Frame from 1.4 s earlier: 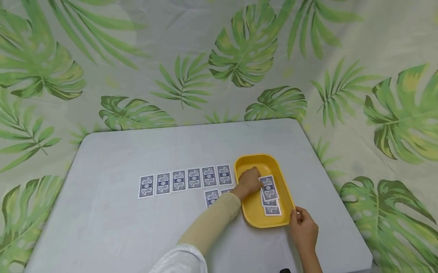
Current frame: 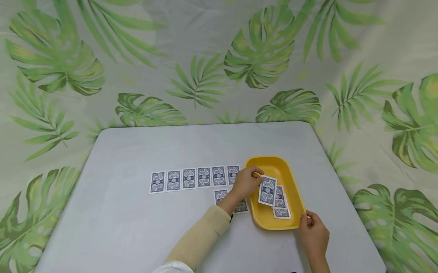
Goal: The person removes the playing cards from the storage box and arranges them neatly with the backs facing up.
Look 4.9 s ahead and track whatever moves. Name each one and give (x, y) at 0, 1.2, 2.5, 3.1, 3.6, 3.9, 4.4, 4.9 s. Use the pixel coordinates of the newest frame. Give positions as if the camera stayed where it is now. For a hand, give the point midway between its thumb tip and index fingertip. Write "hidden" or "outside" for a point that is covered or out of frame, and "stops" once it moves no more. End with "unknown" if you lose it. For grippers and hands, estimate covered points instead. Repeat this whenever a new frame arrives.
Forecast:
blue-backed playing card: (268, 190) (244, 197) (209, 200) (203, 201) stops
left hand: (265, 176) (241, 183) (207, 186) (202, 188) (202, 191) (202, 192) (203, 190) (219, 184)

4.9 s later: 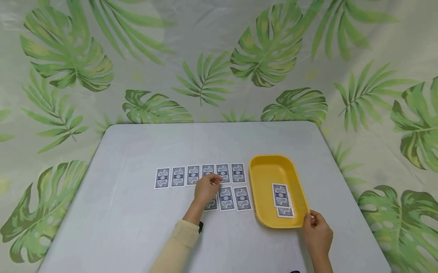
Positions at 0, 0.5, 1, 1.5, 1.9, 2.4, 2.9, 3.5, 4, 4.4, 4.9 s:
left hand: (224, 182) (241, 179) (258, 177) (274, 180) (283, 185) (281, 187) (279, 190) (278, 191) (281, 185) (281, 182) (273, 180)

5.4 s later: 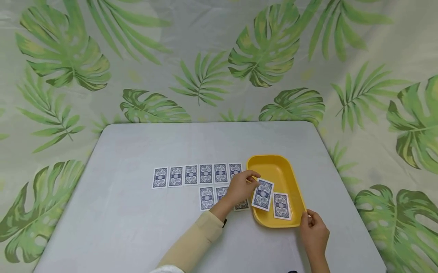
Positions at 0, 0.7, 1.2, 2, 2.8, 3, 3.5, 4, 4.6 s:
blue-backed playing card: (263, 194) (239, 194) (222, 193) (195, 196) (189, 200) stops
left hand: (262, 180) (237, 179) (219, 179) (192, 184) (186, 189) (186, 189) (188, 187) (209, 175) (247, 173)

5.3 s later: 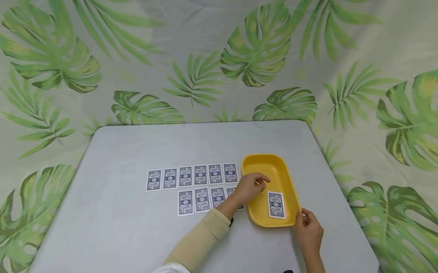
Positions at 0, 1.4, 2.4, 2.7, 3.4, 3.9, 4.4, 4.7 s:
blue-backed playing card: (276, 205) (276, 203) (276, 191) (270, 190) (243, 186) (227, 188) (204, 190) (185, 195)
left hand: (270, 183) (273, 196) (274, 179) (269, 177) (242, 172) (226, 173) (202, 176) (183, 182)

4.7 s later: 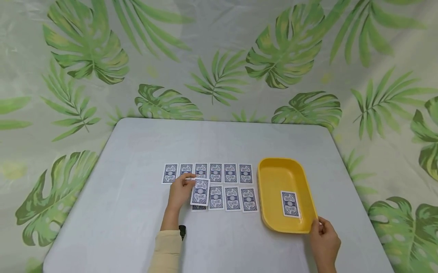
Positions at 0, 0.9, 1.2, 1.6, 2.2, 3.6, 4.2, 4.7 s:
blue-backed playing card: (201, 192) (182, 198) stops
left hand: (199, 178) (181, 185) (179, 184) (183, 183) (207, 177) (279, 183) (290, 193) (286, 202)

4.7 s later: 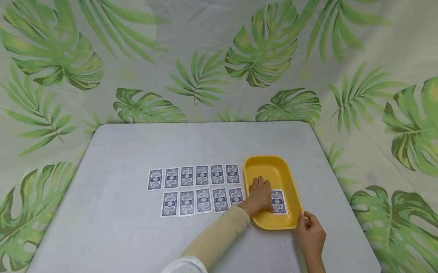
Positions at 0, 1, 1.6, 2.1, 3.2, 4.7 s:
blue-backed playing card: (277, 202) (280, 198) (266, 193) (241, 191) (182, 191) (149, 206)
left hand: (273, 199) (278, 185) (265, 177) (241, 175) (180, 177) (147, 193)

